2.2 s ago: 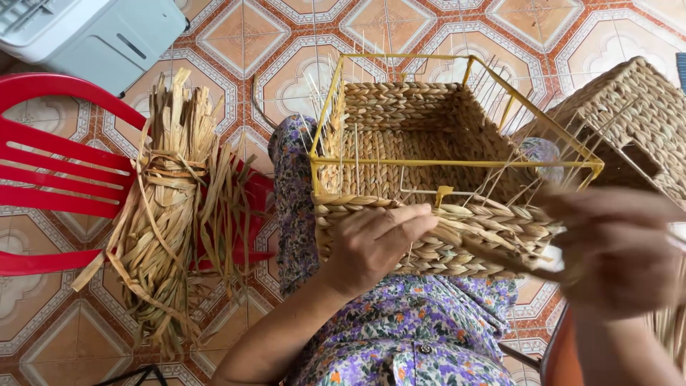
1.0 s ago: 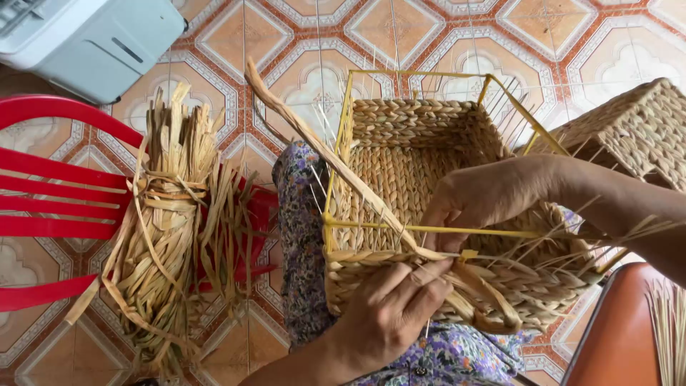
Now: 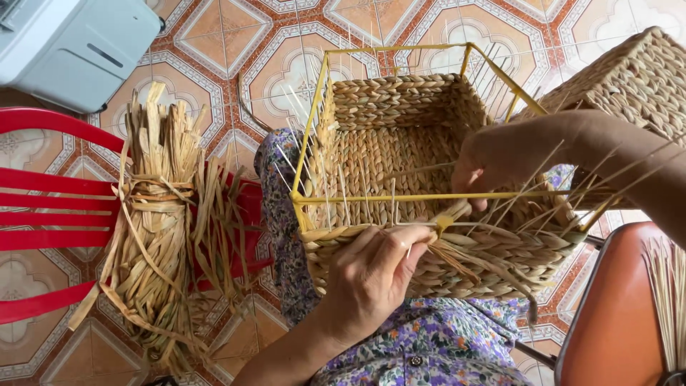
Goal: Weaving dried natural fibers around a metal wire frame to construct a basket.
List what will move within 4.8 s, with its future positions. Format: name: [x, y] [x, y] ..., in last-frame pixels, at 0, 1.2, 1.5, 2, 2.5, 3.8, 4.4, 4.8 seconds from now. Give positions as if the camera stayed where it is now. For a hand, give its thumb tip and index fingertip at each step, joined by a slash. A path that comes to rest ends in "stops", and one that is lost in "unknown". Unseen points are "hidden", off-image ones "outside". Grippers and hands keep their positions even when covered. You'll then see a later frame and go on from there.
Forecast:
partly woven basket with yellow wire frame: [423, 182] [418, 211] [420, 217] [424, 215] [421, 202] [426, 186] [425, 192] [418, 197]
long dried fiber strand: [452, 211] [503, 267] [517, 282] [476, 281] [490, 273] [519, 272] [518, 273] [549, 252]
left hand: [428, 245]/[422, 230] [472, 272]/[479, 260] [478, 300]/[473, 293] [421, 314]/[442, 293] outside/[593, 371] [419, 256]/[455, 238] [427, 254]/[454, 238] [432, 227]/[436, 232]
right hand: [463, 210]/[461, 217] [498, 252]/[489, 254] [502, 221]/[484, 229] [628, 251]/[612, 242] [510, 313]/[492, 268] [437, 286]/[462, 290] [439, 279]/[455, 272] [556, 273]/[530, 261]

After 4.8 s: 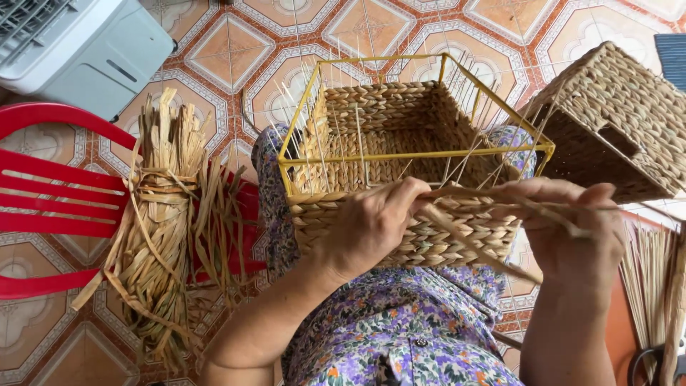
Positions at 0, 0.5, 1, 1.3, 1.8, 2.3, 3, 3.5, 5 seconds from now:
long dried fiber strand: [514, 202] [496, 263] [492, 201] [463, 204] [473, 229] [523, 182] [491, 206] [481, 204] [508, 200]
left hand: [417, 191]/[420, 194] [412, 204]/[425, 201] [434, 199]/[438, 189] [450, 209]/[459, 192] [452, 223]/[452, 208] [422, 203]/[434, 193] [458, 216]/[462, 194] [442, 195]/[437, 175] [466, 192]/[461, 188]
right hand: [519, 215]/[497, 207] [448, 182]/[461, 176] [442, 232]/[452, 219] [471, 217]/[477, 210] [486, 257]/[485, 246] [481, 199]/[479, 188] [505, 220]/[511, 202] [525, 217]/[540, 209] [489, 220]/[482, 212]

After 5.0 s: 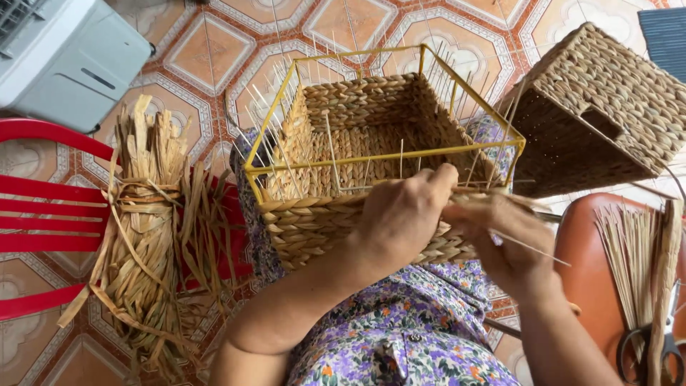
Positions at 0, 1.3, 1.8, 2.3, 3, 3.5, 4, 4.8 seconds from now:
partly woven basket with yellow wire frame: [381, 163] hidden hidden [371, 177] [371, 177] [389, 162] [383, 160] [379, 161]
long tan dried fiber strand: hidden [114, 231] [83, 218] [256, 266] [442, 249] [508, 235] [599, 216] [597, 225]
left hand: [447, 188]/[441, 184] [102, 252]/[93, 244] [91, 261]/[97, 265] [239, 303]/[237, 302] [362, 308]/[365, 310] [430, 232]/[432, 212] [445, 201]/[449, 190] [449, 187]/[444, 179]

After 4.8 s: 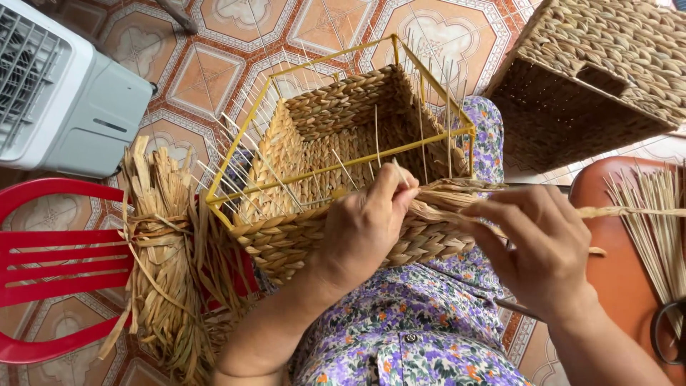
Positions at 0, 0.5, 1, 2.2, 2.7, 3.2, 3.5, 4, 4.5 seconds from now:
partly woven basket with yellow wire frame: [345, 172] [351, 177] [348, 174] [352, 175] [350, 174] [352, 173] [346, 175] [346, 171] [343, 187]
long tan dried fiber strand: [573, 212] [573, 212] [575, 228] [491, 182] [487, 195] [549, 168] [527, 166] [489, 246] [473, 237]
left hand: [414, 190]/[404, 184] [434, 198]/[426, 196] [415, 190]/[411, 184] [446, 192]/[441, 184] [465, 203]/[459, 186] [442, 191]/[444, 183] [449, 185]/[442, 175] [464, 188]/[468, 169] [454, 198]/[455, 184]
right hand: [452, 225]/[463, 204] [484, 210]/[484, 196] [465, 192]/[460, 188] [506, 186]/[520, 175] [498, 217]/[491, 191] [461, 184]/[459, 156] [509, 201]/[498, 198] [482, 189]/[484, 176] [502, 264]/[497, 239]

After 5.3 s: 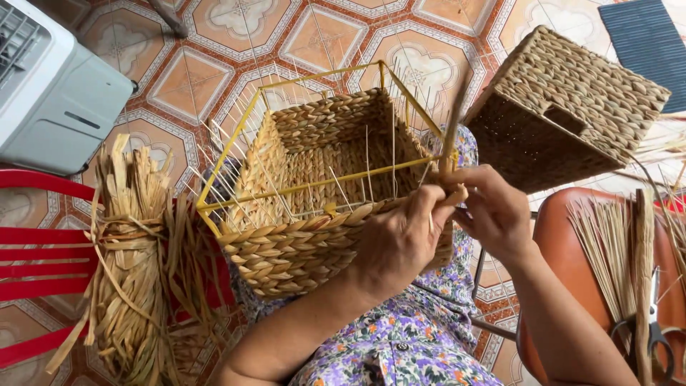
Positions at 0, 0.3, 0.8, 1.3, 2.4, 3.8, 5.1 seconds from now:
partly woven basket with yellow wire frame: [327, 188] [337, 195] [340, 193] [346, 188] [330, 194] [406, 200] [358, 168]
long tan dried fiber strand: [452, 129] [458, 141] [418, 173] [501, 173] hidden [432, 209] [317, 220]
left hand: [452, 210]/[439, 205] [449, 202]/[440, 190] [443, 198]/[440, 188] [433, 220]/[435, 206] [461, 192]/[452, 183] [238, 195]/[237, 174] [244, 186]/[247, 178]
right hand: [463, 194]/[453, 180] [459, 183]/[459, 172] [477, 174]/[477, 169] [517, 167]/[510, 164] [451, 193]/[450, 185] [564, 185]/[554, 174] [347, 256]/[334, 249]

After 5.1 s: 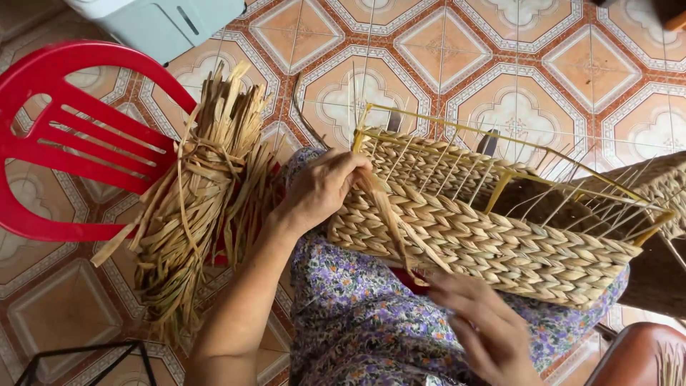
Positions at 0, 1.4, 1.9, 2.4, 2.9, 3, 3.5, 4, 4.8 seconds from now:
long tan dried fiber strand: [418, 241] [384, 217] [456, 173] [468, 221] [468, 216] [470, 218] [433, 194] [404, 194] [422, 225]
left hand: [356, 169]/[366, 165] [363, 176]/[362, 170] [373, 178]/[376, 178] [371, 169]/[382, 171] [377, 173]/[381, 169] [378, 173]/[379, 170] [385, 175]/[378, 176] [397, 183]/[392, 177] [391, 175]/[393, 160]
right hand: [456, 306]/[446, 292] [380, 207]/[381, 196] [460, 228]/[473, 175] [540, 257]/[539, 246] [451, 267]/[452, 245] [394, 259]/[401, 239] [431, 196]/[427, 184] [399, 205]/[394, 188] [445, 262]/[428, 245]

